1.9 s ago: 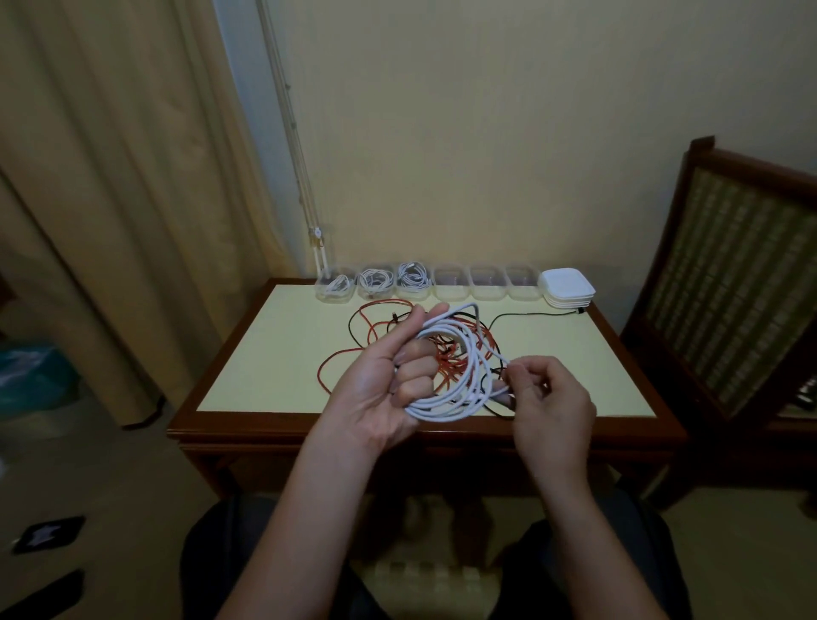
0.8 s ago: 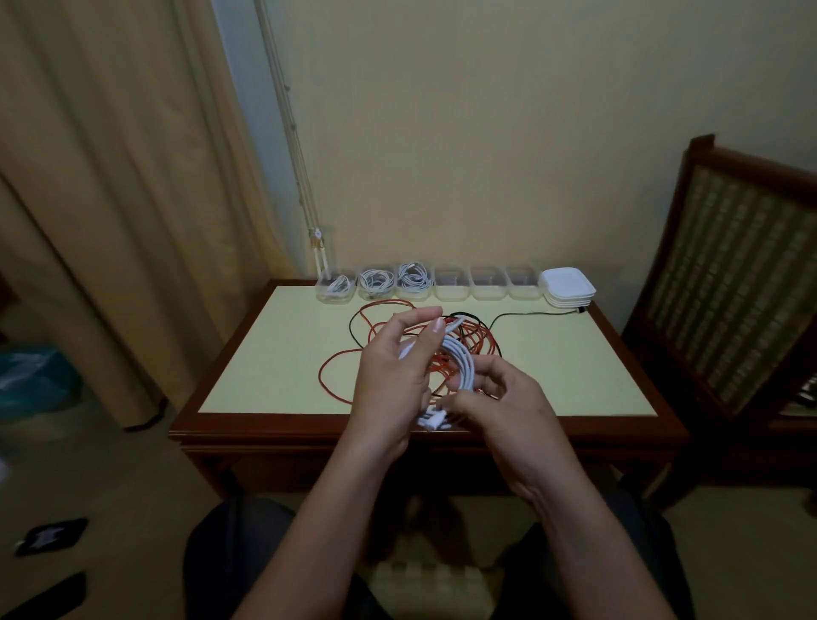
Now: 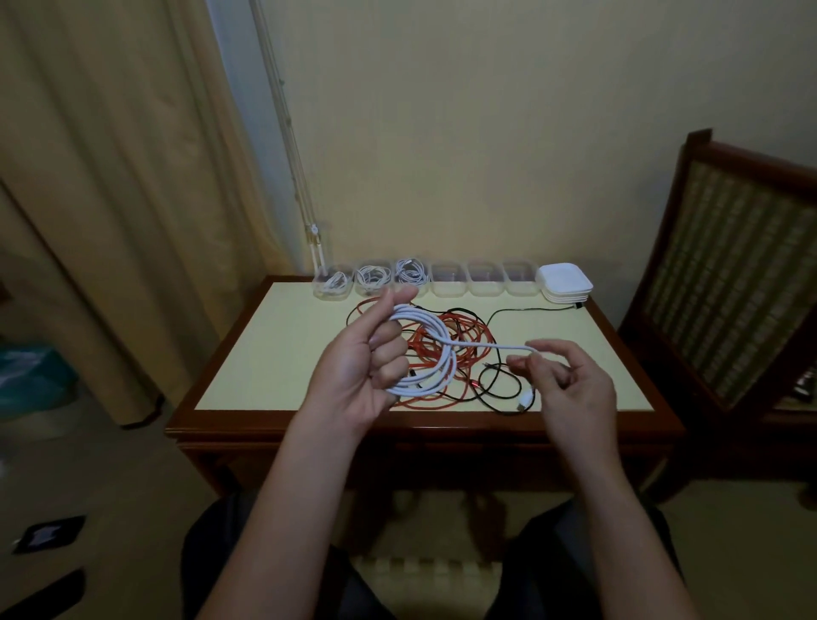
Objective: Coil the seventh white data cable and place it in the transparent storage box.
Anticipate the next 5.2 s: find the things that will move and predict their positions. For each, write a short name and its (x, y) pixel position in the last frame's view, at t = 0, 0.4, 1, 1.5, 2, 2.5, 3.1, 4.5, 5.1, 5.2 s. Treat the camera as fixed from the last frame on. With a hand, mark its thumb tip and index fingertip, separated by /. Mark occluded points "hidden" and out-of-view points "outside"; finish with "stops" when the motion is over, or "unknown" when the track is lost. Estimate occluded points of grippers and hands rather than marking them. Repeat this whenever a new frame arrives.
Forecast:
white data cable: (424, 350) (434, 358) (438, 359) (447, 369) (447, 380) (417, 341) (444, 348) (429, 378) (445, 368) (449, 371)
left hand: (394, 293)/(416, 292) (407, 310)/(427, 300) (406, 312)/(421, 307) (429, 327)/(446, 326) (431, 332)/(448, 337) (381, 301)/(404, 299) (410, 308)/(426, 310) (419, 333)/(419, 333) (430, 323)/(419, 330) (432, 327)/(416, 343)
right hand: (531, 357)/(525, 346) (485, 387)/(486, 378) (457, 370)/(449, 358) (453, 358)/(431, 365) (469, 376)/(453, 395) (516, 360)/(505, 367) (474, 369)/(456, 358) (470, 397)/(474, 432) (483, 388)/(481, 385) (487, 383)/(485, 374)

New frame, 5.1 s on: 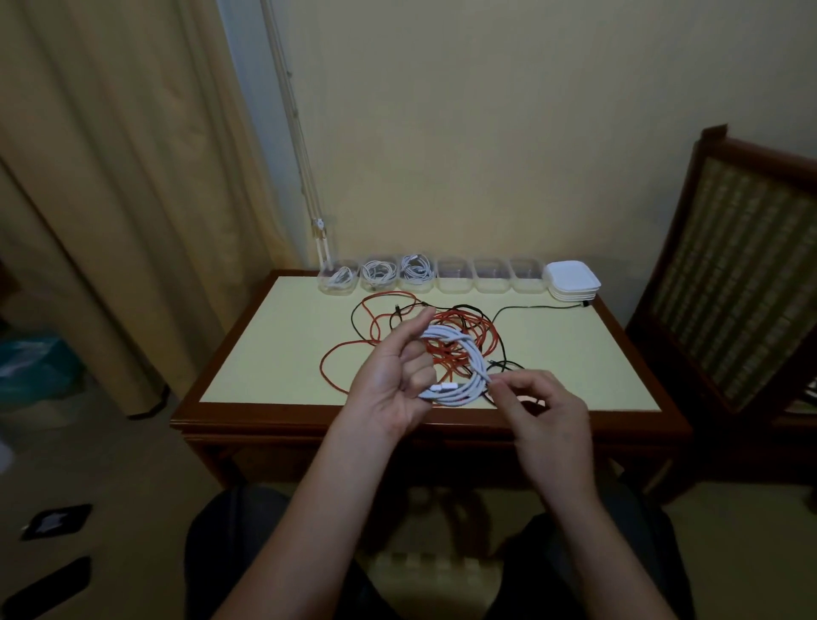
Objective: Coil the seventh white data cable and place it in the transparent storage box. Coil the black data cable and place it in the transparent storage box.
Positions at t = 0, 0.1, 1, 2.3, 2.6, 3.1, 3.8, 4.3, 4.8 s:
white data cable: (452, 366) (455, 368) (458, 407) (457, 265) (456, 270) (450, 280) stops
left hand: (437, 319)/(425, 326) (439, 323)/(422, 339) (436, 365)/(454, 373) (391, 334)/(376, 320) (390, 334)/(376, 318) (390, 338)/(376, 323) (389, 338)/(376, 324) (386, 330)/(371, 324) (413, 360)/(401, 339)
right hand: (489, 386)/(487, 383) (493, 381)/(491, 372) (470, 414)/(454, 402) (465, 254)/(466, 252) (463, 255)/(461, 254) (457, 270)/(456, 267) (450, 306)/(448, 306) (460, 369)/(474, 349) (467, 385)/(473, 365)

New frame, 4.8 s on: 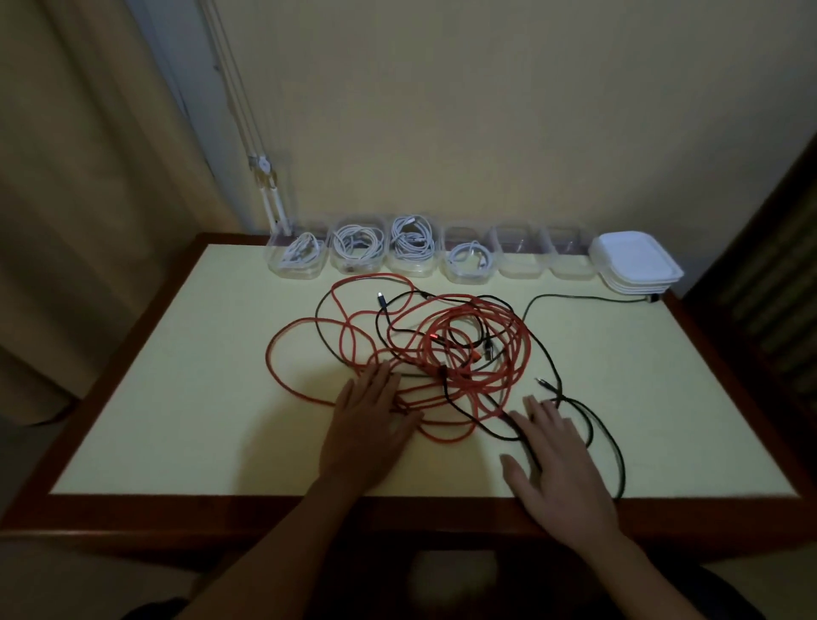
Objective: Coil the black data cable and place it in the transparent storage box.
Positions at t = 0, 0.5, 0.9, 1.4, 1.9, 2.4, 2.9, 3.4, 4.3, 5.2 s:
black data cable: (568, 407) (577, 410) (577, 351) (668, 213) (667, 289) (663, 325) (683, 359) (643, 390) outside outside
left hand: (418, 408)/(397, 365) (413, 426)/(397, 391) (471, 375)/(464, 324) (508, 240)/(501, 272) (618, 96)/(598, 124) (493, 273)/(484, 297) (548, 134)/(561, 128) (452, 310)/(462, 325) (213, 515)/(273, 434) outside
right hand: (506, 457)/(512, 413) (546, 427)/(545, 431) (602, 277)/(590, 291) (785, 62)/(764, 80) (724, 91)/(674, 127) outside/(761, 144) (713, 192)/(686, 207) (721, 297)/(710, 327) outside outside

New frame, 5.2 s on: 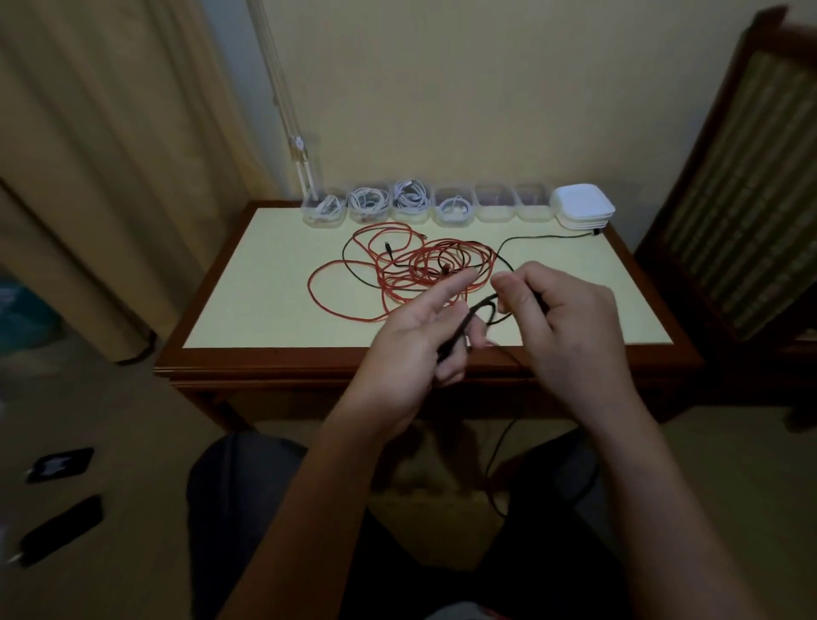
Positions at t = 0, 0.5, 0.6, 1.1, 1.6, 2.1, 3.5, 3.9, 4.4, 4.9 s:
black data cable: (480, 307) (465, 301) (466, 301) (436, 304) (365, 295) (466, 325) (503, 301) (497, 303) (456, 320) (322, 286)
left hand: (460, 306)/(477, 272) (450, 289)/(485, 277) (451, 291)/(488, 284) (392, 276)/(419, 265) (308, 298)/(294, 278) (436, 292)/(427, 249) (482, 293)/(517, 289) (480, 288)/(512, 290) (416, 266)/(441, 268) (279, 269)/(290, 239)
right hand: (500, 274)/(504, 306) (491, 281)/(488, 332) (493, 281)/(491, 334) (511, 302)/(508, 333) (518, 341)/(518, 339) (519, 298)/(508, 329) (539, 279)/(491, 308) (524, 277)/(475, 291) (515, 294)/(517, 342) (542, 316)/(543, 315)

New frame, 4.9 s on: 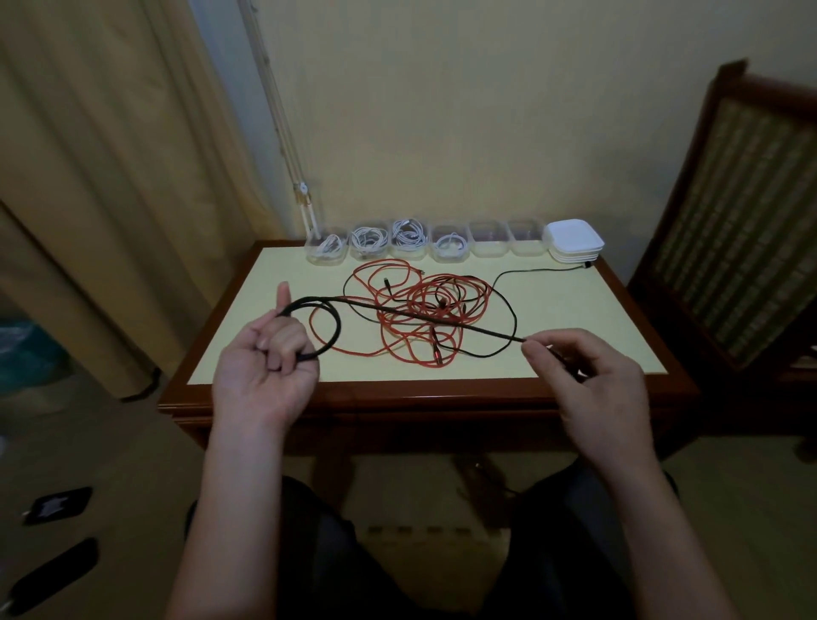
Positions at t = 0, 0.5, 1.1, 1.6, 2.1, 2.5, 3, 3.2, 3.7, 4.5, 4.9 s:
black data cable: (319, 326) (421, 387) (466, 349) (477, 344) (412, 343) (346, 335) (467, 378) (488, 377) (476, 356) (382, 347) (390, 355)
left hand: (281, 311)/(291, 283) (395, 317)/(412, 308) (448, 323)/(492, 321) (452, 322)/(495, 322) (372, 294)/(406, 282) (312, 307)/(325, 289) (456, 348)/(479, 346) (476, 339)/(502, 337) (462, 331)/(494, 334) (336, 302)/(362, 294) (365, 312)/(377, 300)
right hand: (526, 351)/(526, 350) (460, 371)/(455, 385) (495, 330)/(468, 368) (503, 326)/(458, 353) (504, 335)/(510, 363) (495, 367)/(505, 381) (480, 346)/(484, 373) (498, 331)/(488, 356) (495, 333)/(458, 338) (498, 388)/(490, 392) (477, 417)/(477, 414)

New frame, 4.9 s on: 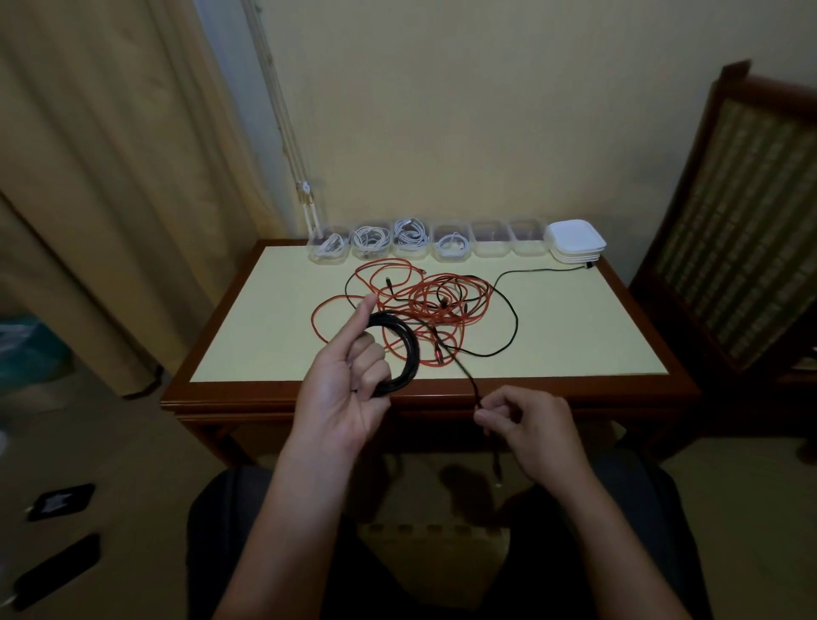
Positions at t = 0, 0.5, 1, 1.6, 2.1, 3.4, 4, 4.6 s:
black data cable: (392, 353) (454, 382) (453, 392) (423, 368) (378, 350) (437, 366) (418, 362) (428, 345)
left hand: (367, 310)/(379, 299) (434, 341)/(447, 332) (431, 340)/(446, 336) (403, 325)/(412, 316) (349, 306)/(361, 293) (415, 338)/(425, 333) (386, 323)/(415, 322) (393, 301)/(406, 296)
right hand: (478, 416)/(478, 413) (502, 359)/(503, 357) (461, 359)/(428, 369) (477, 392)/(470, 385) (533, 383)/(529, 375) (453, 366)/(428, 364) (486, 382)/(469, 374) (551, 361)/(538, 353)

